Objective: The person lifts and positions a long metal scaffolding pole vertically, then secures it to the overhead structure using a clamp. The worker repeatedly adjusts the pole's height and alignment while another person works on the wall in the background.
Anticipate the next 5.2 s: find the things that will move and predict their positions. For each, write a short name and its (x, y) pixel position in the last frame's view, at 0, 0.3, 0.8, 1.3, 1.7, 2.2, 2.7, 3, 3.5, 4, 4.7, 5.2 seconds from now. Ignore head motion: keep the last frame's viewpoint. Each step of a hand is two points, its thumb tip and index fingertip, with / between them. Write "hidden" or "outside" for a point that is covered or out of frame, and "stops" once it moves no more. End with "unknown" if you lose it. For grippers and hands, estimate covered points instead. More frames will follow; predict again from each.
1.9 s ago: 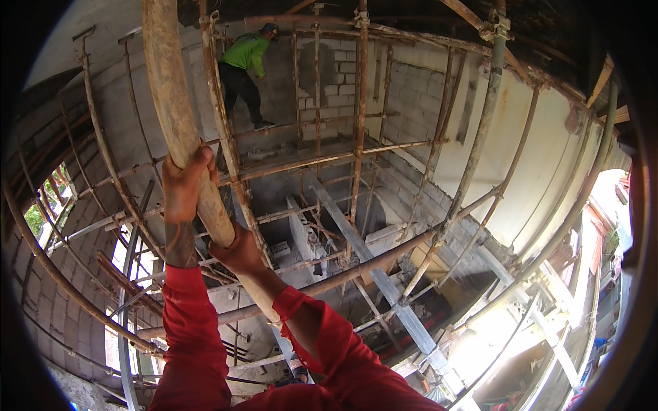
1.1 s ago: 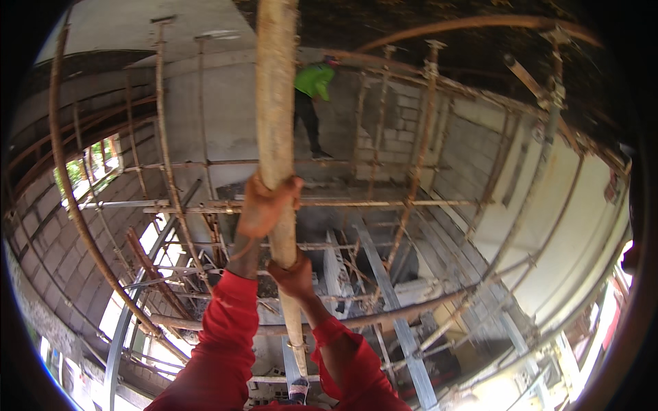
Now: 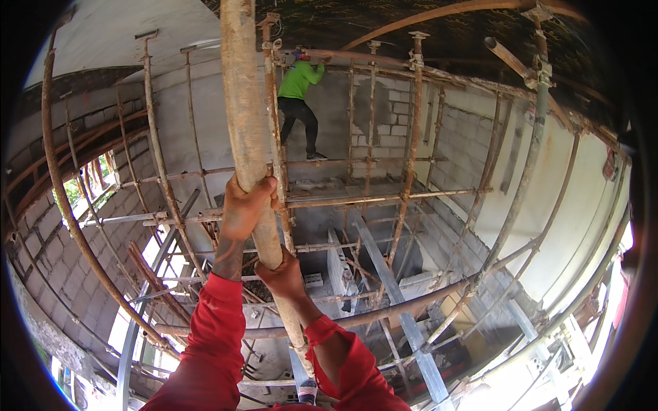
long rusty metal scaffolding pole: (262, 224) (263, 223) (263, 223) (263, 224) (263, 222) (263, 221) (264, 224) (265, 224) (266, 225) (267, 216) (262, 207) (263, 214)
left hand: (273, 178)/(271, 176) (272, 179)/(271, 175) (273, 179)/(271, 175) (273, 179)/(271, 175) (273, 177)/(270, 173) (273, 176)/(270, 172) (274, 177)/(272, 176) (274, 179)/(272, 178) (276, 179)/(270, 177) (252, 156)/(264, 161) (229, 73)/(219, 72) (269, 97)/(265, 96)

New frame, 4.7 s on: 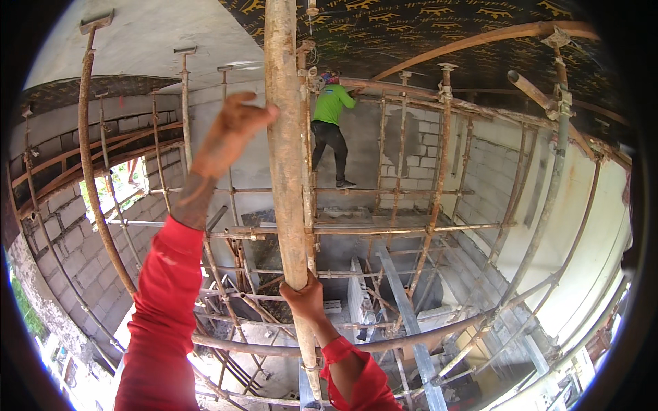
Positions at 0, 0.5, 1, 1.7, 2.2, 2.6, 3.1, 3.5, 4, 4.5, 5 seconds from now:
left hand: (272, 107)/(261, 102) (307, 132)/(304, 129) (307, 130)/(305, 129) (306, 132)/(304, 130) (302, 128)/(301, 129) (301, 127)/(302, 128) (305, 131)/(304, 130) stops

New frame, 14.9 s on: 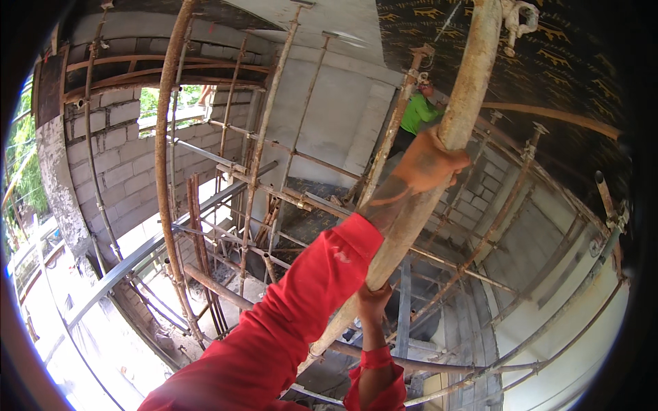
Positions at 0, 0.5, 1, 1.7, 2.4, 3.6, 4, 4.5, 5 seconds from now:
long rusty metal scaffolding pole: (401, 236) (392, 246) stops
left hand: (470, 158)/(463, 149) (465, 156)/(460, 150) (460, 149)/(454, 148) (463, 153)/(458, 150) (466, 154)/(459, 151) stops

